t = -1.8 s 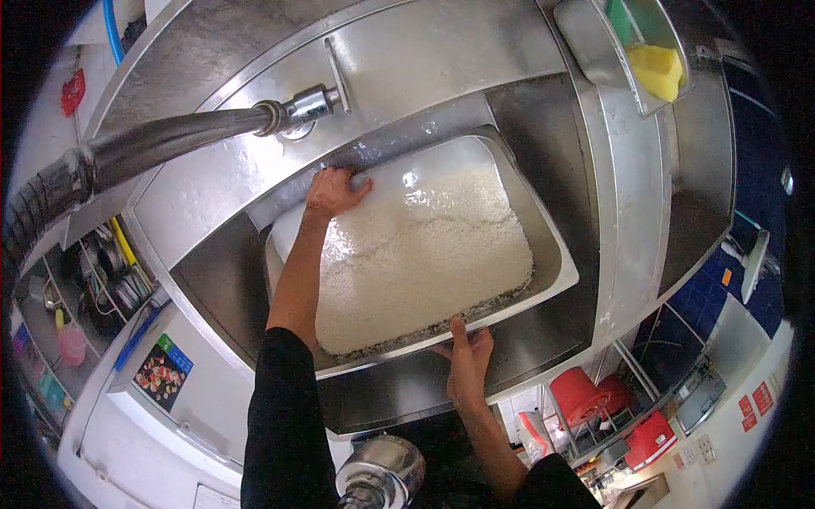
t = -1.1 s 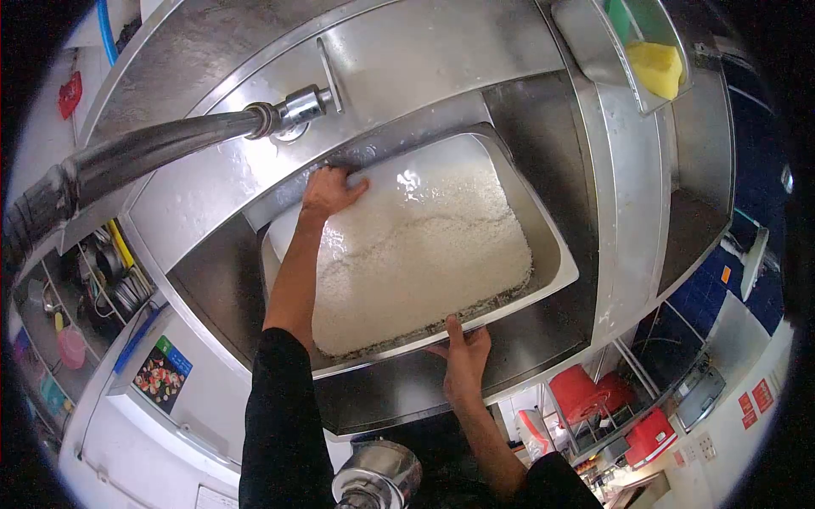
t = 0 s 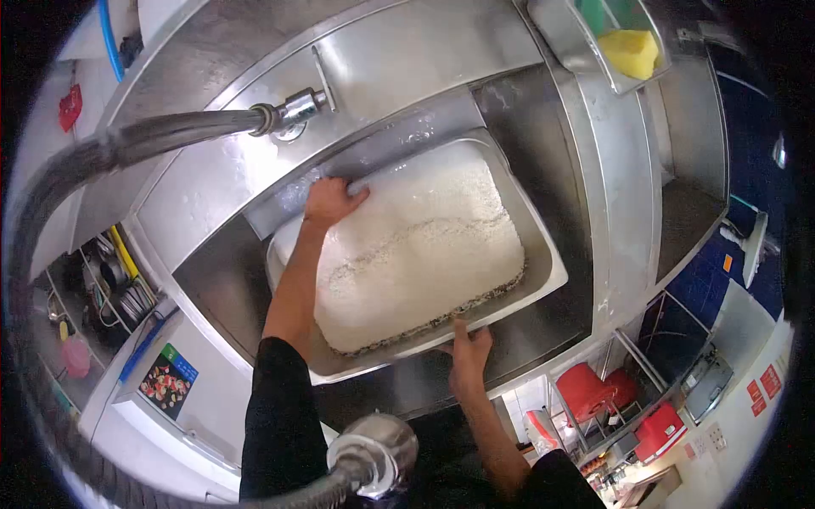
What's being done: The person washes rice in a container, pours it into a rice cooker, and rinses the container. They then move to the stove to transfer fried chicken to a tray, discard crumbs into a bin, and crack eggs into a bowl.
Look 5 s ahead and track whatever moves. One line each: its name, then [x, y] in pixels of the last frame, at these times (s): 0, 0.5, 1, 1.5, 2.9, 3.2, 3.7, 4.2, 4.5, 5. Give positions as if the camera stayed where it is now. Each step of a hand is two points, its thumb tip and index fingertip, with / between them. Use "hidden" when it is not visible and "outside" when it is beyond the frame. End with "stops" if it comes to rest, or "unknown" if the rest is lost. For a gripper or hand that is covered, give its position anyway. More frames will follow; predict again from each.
large steel rice pan: [415, 255] [421, 255] [423, 251] [424, 249] [418, 247] [420, 246] [418, 248] [419, 248] [417, 248] [416, 293]
left hand: [368, 186]/[350, 183] [369, 175]/[349, 185] [357, 159]/[343, 173] [350, 154]/[336, 169] [343, 160]/[335, 171] [343, 159]/[337, 167] [343, 160]/[339, 170] [345, 160]/[340, 177] [343, 160]/[337, 177] [313, 215]/[308, 230]
right hand: [457, 317]/[462, 306] [462, 319]/[468, 309] [458, 315]/[460, 309] [457, 309]/[459, 300] [450, 302]/[453, 291] [450, 301]/[454, 291] [449, 300]/[454, 289] [446, 298]/[454, 288] [449, 304]/[453, 293] [467, 360]/[472, 349]

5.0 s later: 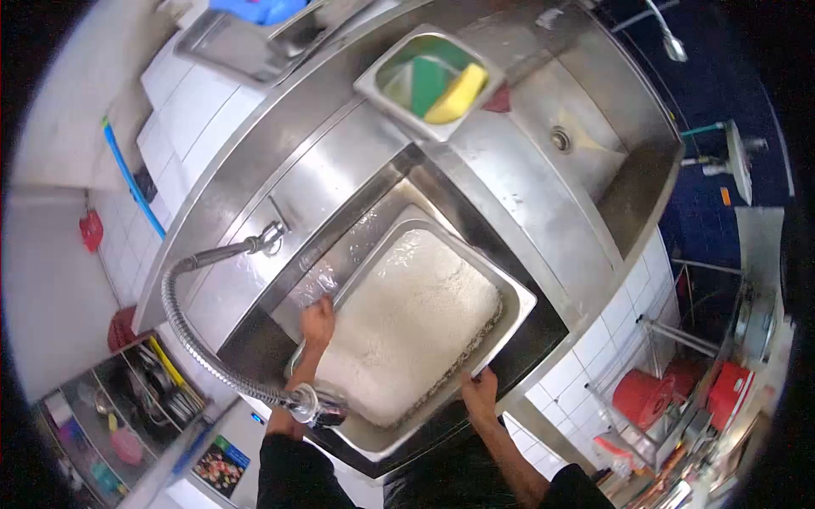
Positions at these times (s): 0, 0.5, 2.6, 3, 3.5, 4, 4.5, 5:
large steel rice pan: [410, 331] [476, 389] hidden hidden hidden hidden hidden hidden
round steel rice cooker lid: hidden hidden [759, 323] [756, 328] [778, 292] [758, 283] [756, 289] [766, 292]
left hand: [326, 293]/[326, 306] [343, 352]/[344, 353] [777, 332]/[777, 329] [778, 332]/[777, 330] [783, 296]/[780, 300] [755, 272]/[752, 276] [747, 263]/[744, 266] [763, 264]/[760, 264]
right hand: [463, 371]/[467, 363] [552, 418]/[551, 407] [709, 354]/[707, 353] [716, 352]/[714, 351] [721, 324]/[719, 323] [716, 310]/[713, 309] [768, 329]/[766, 327] [764, 329]/[762, 323]

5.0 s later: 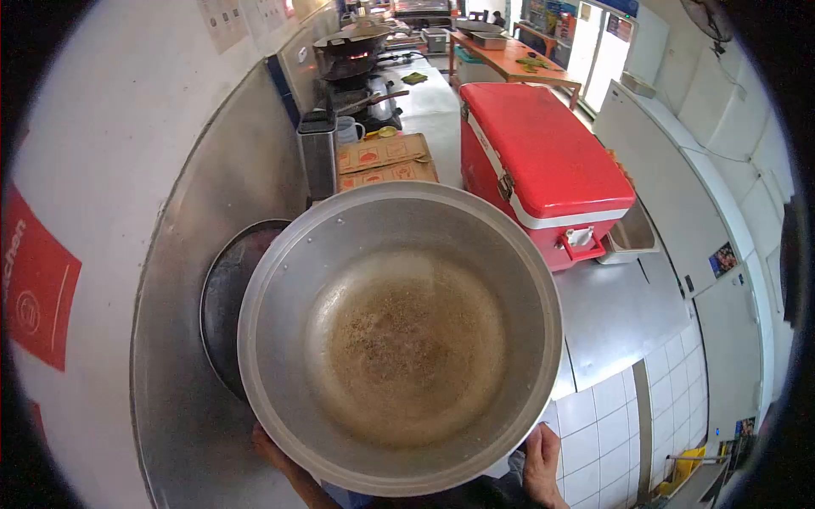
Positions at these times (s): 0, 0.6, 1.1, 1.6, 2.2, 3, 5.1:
left hand: [252, 431]/[261, 425] [266, 296]/[266, 298] [283, 422]/[279, 413] [254, 365]/[255, 356] [259, 304]/[261, 297] [270, 401]/[263, 384] unknown
right hand: [533, 424]/[519, 441] [562, 359]/[546, 388] [525, 215]/[513, 230] [550, 275]/[540, 282] [562, 353]/[546, 371] [543, 250]/[533, 247] unknown

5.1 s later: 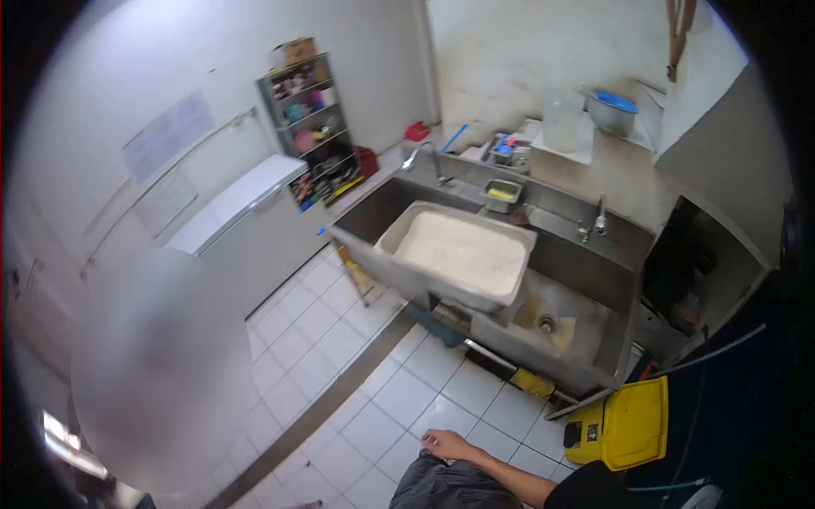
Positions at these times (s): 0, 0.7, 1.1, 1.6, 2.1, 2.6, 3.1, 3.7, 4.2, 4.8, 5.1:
large steel rice pan: [458, 255] [469, 223] [461, 228] [450, 245] [481, 340] hidden hidden hidden hidden hidden hidden

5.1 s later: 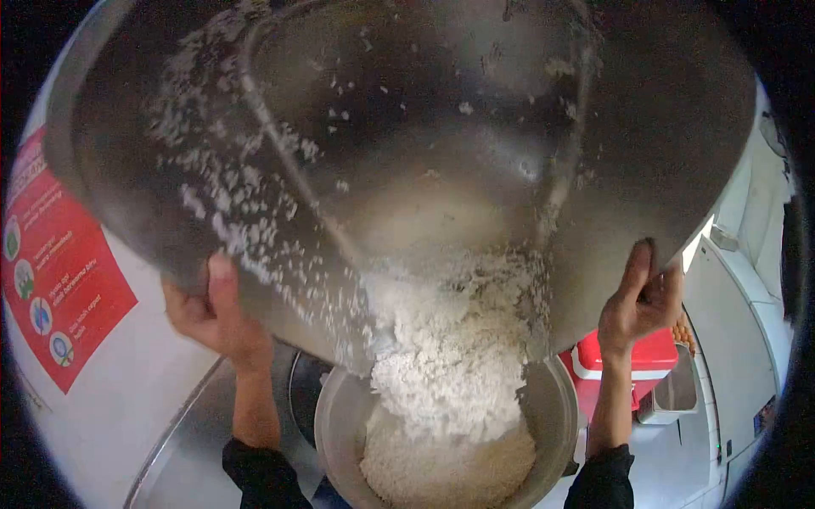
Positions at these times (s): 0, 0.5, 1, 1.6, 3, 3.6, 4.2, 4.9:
large steel rice pan: [420, 153] [401, 147] [491, 161] [510, 216] [519, 187] [493, 193] [482, 202] [495, 201]
left hand: [212, 252]/[190, 233] [207, 240]/[190, 219] [213, 256]/[197, 234] [266, 319]/[239, 281] [410, 115]/[422, 60] [417, 133]/[433, 102] [402, 142]/[410, 98] [440, 124]/[455, 76]
right hand: [645, 244]/[649, 233] [653, 232]/[664, 213] [669, 252]/[657, 266] [665, 298]/[660, 294] [652, 235]/[642, 275] [620, 225]/[612, 235] [607, 223]/[600, 234] [625, 231]/[616, 247]

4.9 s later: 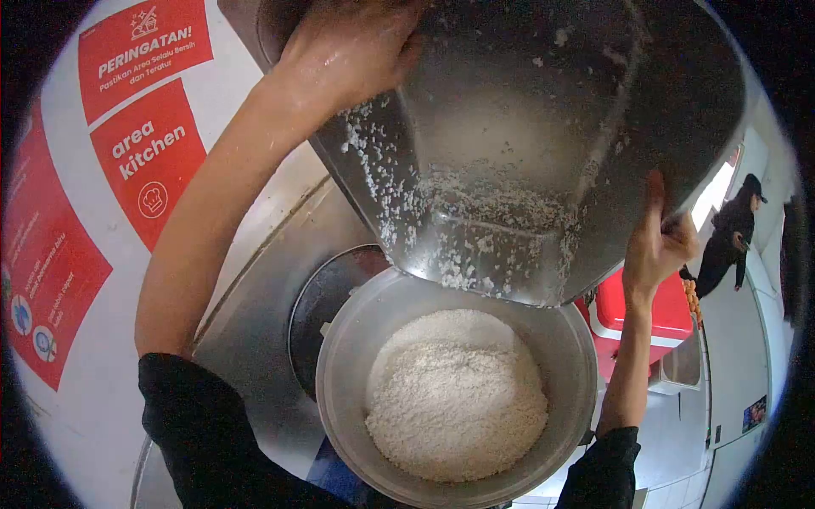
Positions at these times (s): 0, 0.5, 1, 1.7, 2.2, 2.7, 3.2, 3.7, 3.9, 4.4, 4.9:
large steel rice pan: [497, 127] [505, 133] [526, 108] [529, 117] [522, 122] [525, 111] [533, 109] [546, 125] [554, 128] [554, 128] [545, 126]
left hand: [419, 33]/outside [399, 83]/[396, 23] [458, 239]/[451, 211] [547, 294]/[551, 291] [643, 22]/[635, 10] [525, 236]/[530, 224] [508, 213]/[508, 195] [528, 243]/[530, 239] [478, 197]/[481, 183] [513, 233]/[515, 218] [495, 234]/[484, 214]
right hand: [657, 173]/[645, 192] [651, 183]/[640, 197] [645, 177]/[643, 211] [646, 184]/[644, 213] [649, 182]/[643, 213] [648, 175]/[643, 205] [646, 162]/[640, 190] [646, 178]/[643, 201] [653, 183]/[646, 220] [653, 185]/[646, 219] [649, 181]/[643, 207]

